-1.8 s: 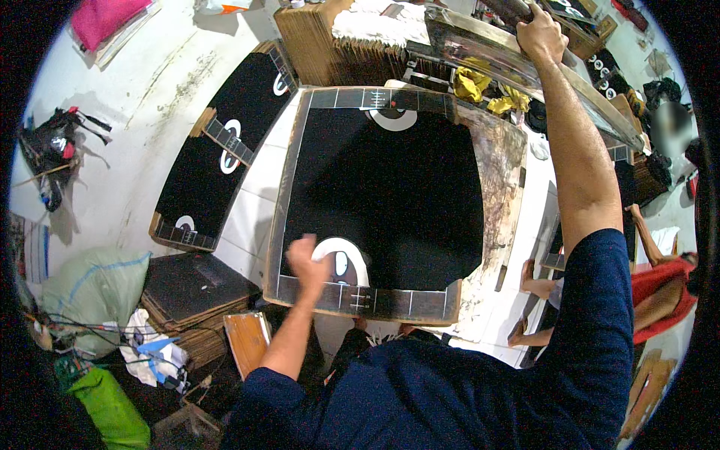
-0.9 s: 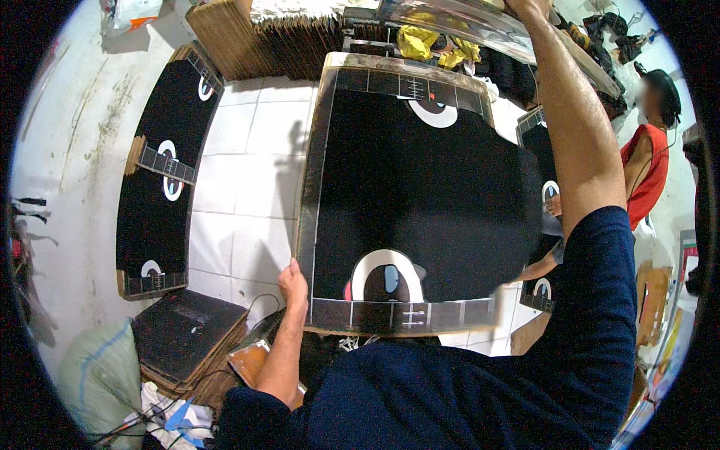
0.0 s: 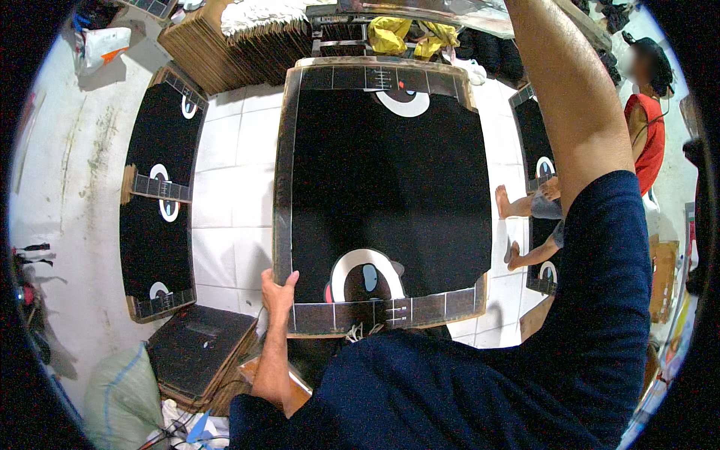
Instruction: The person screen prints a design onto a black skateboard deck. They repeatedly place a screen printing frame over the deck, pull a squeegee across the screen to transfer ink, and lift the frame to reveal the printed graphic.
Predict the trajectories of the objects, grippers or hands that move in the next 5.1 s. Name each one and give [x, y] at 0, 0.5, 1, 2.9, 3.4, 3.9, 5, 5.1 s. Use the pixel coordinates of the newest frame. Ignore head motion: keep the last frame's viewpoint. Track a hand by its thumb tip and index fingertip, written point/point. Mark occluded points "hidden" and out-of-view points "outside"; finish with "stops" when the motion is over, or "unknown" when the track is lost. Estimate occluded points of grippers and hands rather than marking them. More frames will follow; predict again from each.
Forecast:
screen printing frame: [467, 11] hidden hidden hidden hidden hidden [422, 126] [422, 126]
left hand: [296, 273]/[273, 271] [295, 269]/[265, 266] [295, 271]/[272, 269] [471, 143]/[474, 126] [481, 221]/[492, 202] [480, 244]/[485, 219] [371, 207]/[335, 174] [370, 208]/[335, 175]

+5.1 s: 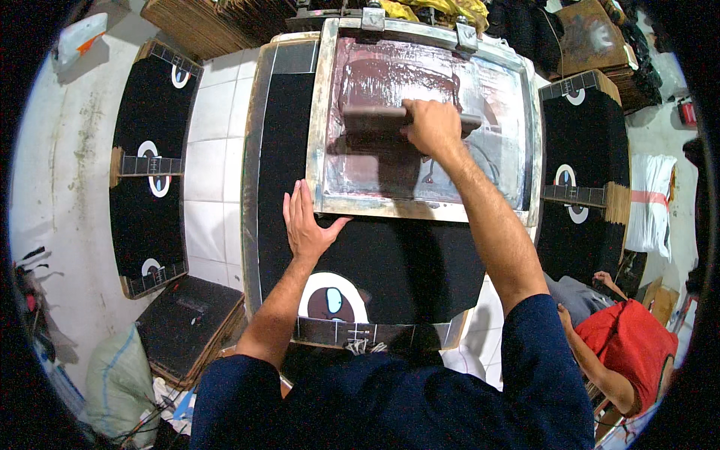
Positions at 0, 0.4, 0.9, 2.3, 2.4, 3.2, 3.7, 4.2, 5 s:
screen printing frame: [423, 121] [423, 121] [423, 121] [423, 121] [423, 121] [428, 120] [496, 37] outside outside
dark squeegee: [409, 118] [412, 50] [412, 47] [418, 104] [418, 97] [422, 148] outside hidden hidden
board with black printed fabric: hidden hidden hidden hidden hidden hidden hidden [286, 202] [250, 202]
left hand: [346, 219]/[304, 182] [345, 219]/[304, 183] [345, 218]/[304, 183] [348, 219]/[304, 187] [348, 219]/[304, 188] [346, 210]/[302, 178] [279, 114]/[209, 69] [270, 267]/[282, 264] [237, 278]/[233, 273]
right hand: [411, 126]/[408, 110] [406, 62]/[408, 47] [414, 56]/[409, 43] [419, 114]/[417, 96] [419, 111]/[419, 92] [431, 153]/[419, 136] [519, 1]/outside unknown

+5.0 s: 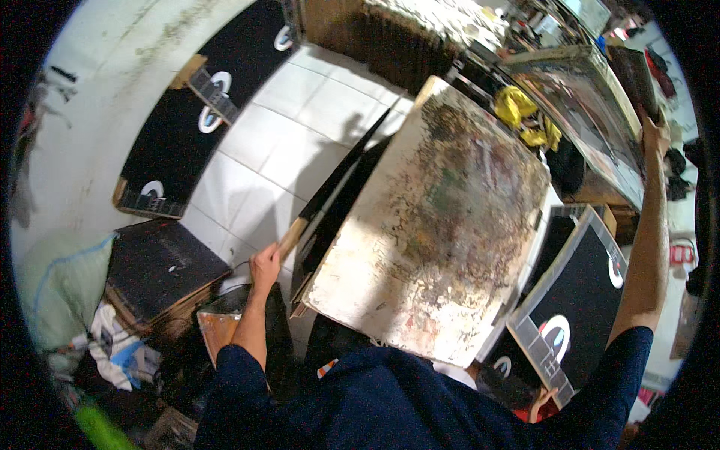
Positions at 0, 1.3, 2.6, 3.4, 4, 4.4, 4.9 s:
screen printing frame: [579, 112] [582, 117] [586, 151] [601, 160] [514, 208] [501, 202] [501, 202]
dark squeegee: [638, 84] [620, 84] hidden hidden [510, 212] [517, 153] [504, 177]
board with black printed fabric: [335, 186] [398, 224] [431, 246] [440, 241] [445, 253] stops
left hand: [279, 248]/[276, 242] [311, 266]/[295, 260] [307, 285]/[294, 273] [324, 254]/[302, 242] [409, 201]/[403, 214] [418, 244]/[414, 202] [417, 248]/[412, 204]
right hand: [641, 107]/[652, 102] [619, 103]/[629, 91] [634, 103]/[646, 95] [639, 129]/[648, 121] [513, 216]/[515, 202] [515, 159]/[519, 147] [503, 182]/[506, 172]

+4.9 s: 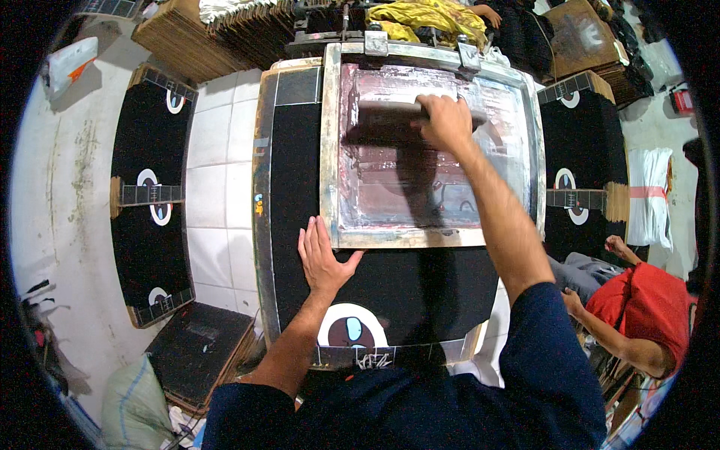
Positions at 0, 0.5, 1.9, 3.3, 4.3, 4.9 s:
screen printing frame: [431, 146] [431, 146] [431, 146] outside outside [524, 17]
dark squeegee: [421, 112] [422, 136] [420, 110] outside hidden hidden
board with black printed fabric: hidden hidden hidden [285, 238] [216, 266] [295, 345]
left hand: [359, 250]/[319, 217] [358, 249]/[319, 216] [354, 244]/[309, 218] [296, 312]/[299, 310] [213, 292]/[212, 295] [393, 407]/[400, 405]
right hand: [422, 120]/[420, 105] [428, 139]/[424, 125] [422, 117]/[418, 100] unknown

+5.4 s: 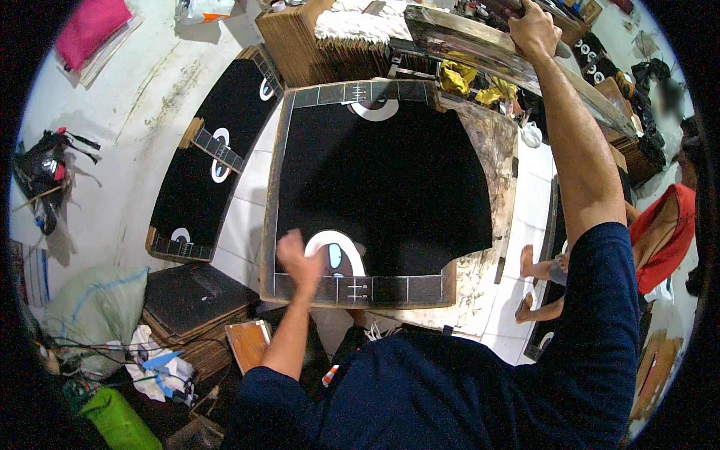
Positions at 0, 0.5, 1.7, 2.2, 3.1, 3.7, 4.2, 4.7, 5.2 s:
screen printing frame: [518, 62] [508, 65] [515, 75] [517, 77] [464, 161] stops
dark squeegee: [520, 11] hidden hidden hidden [466, 129] [448, 120] [456, 139] [473, 127] [466, 110]
board with black printed fabric: [377, 191] [394, 194] [415, 208] stops
left hand: [324, 251]/[300, 238] [278, 252]/[284, 267] [318, 261]/[294, 248] [340, 226]/[317, 207] [396, 217]/[376, 178] [394, 219]/[375, 179] [390, 220]/[372, 180] [387, 219]/[370, 179] [396, 218]/[377, 179]
right hand: [517, 18]/[521, 2] [527, 18]/[530, 4] outside [527, 38]/[528, 23] [466, 134]/[467, 122] [451, 122]/[443, 109] [455, 138]/[452, 133] [471, 130]/[473, 119] [463, 117]/[466, 106]

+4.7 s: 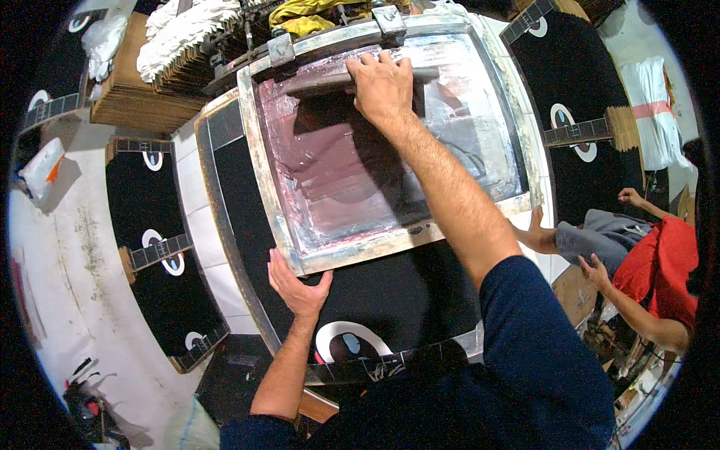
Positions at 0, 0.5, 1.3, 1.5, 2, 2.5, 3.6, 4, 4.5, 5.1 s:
screen printing frame: [388, 137] [388, 137] [388, 137] [388, 137] [388, 137] [388, 137] [374, 139] outside outside outside
dark squeegee: [362, 81] [337, 62] [356, 85] [371, 141] [366, 112] [361, 104] [389, 192] hidden hidden hidden
board with black printed fabric: hidden hidden hidden hidden hidden hidden hidden hidden [294, 255] [279, 260]
left hand: [327, 268]/[276, 250] [337, 267]/[282, 248] [341, 263]/[285, 245] [342, 262]/[285, 244] [333, 257]/[283, 239] [331, 264]/[282, 243] [305, 269]/[228, 241] [223, 249]/[208, 239] [322, 328]/[322, 324] [298, 336]/[296, 333]
right hand: [362, 86]/[354, 69] [339, 74]/[332, 56] [355, 94]/[354, 75] [380, 144]/[370, 133] [374, 124]/[365, 103] [362, 117]/[354, 91] [404, 203]/[386, 190] unknown

